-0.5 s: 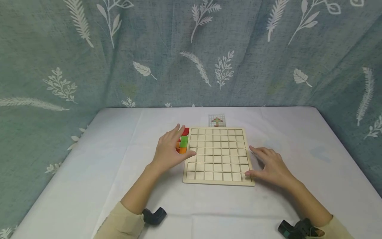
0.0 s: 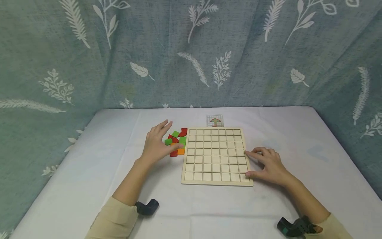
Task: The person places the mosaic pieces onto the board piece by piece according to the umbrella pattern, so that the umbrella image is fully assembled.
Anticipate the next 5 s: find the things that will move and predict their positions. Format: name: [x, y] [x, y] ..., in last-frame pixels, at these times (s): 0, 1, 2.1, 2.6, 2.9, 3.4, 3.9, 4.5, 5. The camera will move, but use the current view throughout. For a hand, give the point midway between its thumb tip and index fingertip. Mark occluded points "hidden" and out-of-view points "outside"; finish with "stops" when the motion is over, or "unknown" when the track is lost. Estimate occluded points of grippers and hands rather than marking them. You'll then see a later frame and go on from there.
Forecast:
red triangle tile: [171, 137] [171, 137] [165, 132] [166, 133] [168, 131] [179, 129] [191, 127] [209, 130] [214, 135]
left hand: [171, 133] [167, 133] [160, 132] [160, 132] [162, 131] [172, 128] [185, 127] [202, 130] [209, 135]

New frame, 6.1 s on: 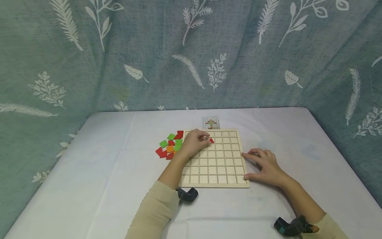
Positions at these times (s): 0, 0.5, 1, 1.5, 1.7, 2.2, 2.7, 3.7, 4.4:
red quarter-circle tile: [171, 143] [171, 143] [171, 143] [171, 143] [171, 143] [171, 143] [172, 142] [172, 141] [183, 140]
left hand: [204, 139] [196, 141] [184, 140] [170, 139] [166, 140] [164, 142] [163, 141] [164, 141] [175, 141]

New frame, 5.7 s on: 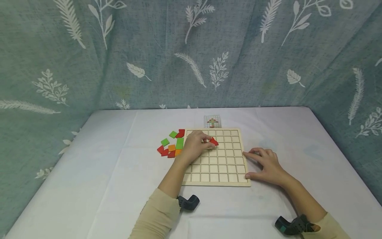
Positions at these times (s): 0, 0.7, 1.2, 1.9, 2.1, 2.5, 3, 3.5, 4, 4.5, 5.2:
left hand: [207, 142] [213, 145] [212, 145] [203, 143] [196, 143] [188, 144] [175, 147] [162, 149] [156, 150] [153, 150] [151, 151]

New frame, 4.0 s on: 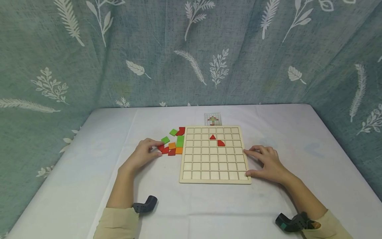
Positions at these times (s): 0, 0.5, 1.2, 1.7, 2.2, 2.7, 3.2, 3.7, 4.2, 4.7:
red quarter-circle tile: [161, 147] [159, 148] [158, 147] [164, 145] [172, 146] [186, 146] [198, 146] [209, 150] [215, 150] [224, 147]
left hand: [156, 148] [153, 149] [151, 149] [156, 146] [164, 147] [177, 148] [190, 146] [201, 150] [207, 150] [216, 148]

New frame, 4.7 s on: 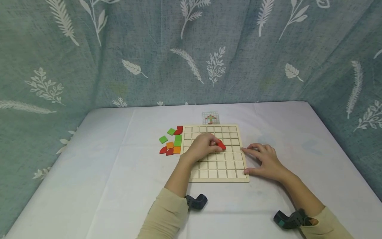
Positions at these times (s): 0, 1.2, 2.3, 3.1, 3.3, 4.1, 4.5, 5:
left hand: [213, 147] [220, 148] [216, 146] [197, 143] [192, 142] [173, 131] [175, 129] [175, 127]

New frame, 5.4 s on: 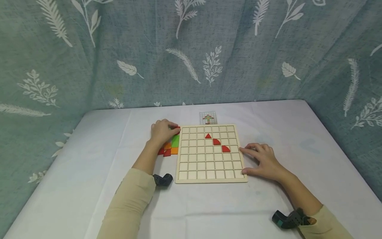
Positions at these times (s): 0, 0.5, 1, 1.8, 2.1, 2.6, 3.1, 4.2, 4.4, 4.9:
red quarter-circle tile: [177, 127] [175, 126] [176, 127] [178, 127] [183, 129] [193, 134] [199, 139] [201, 142] stops
left hand: [172, 128] [168, 126] [171, 126] [174, 127] [179, 129] [189, 133] [195, 139] [197, 140] [195, 139] [186, 135]

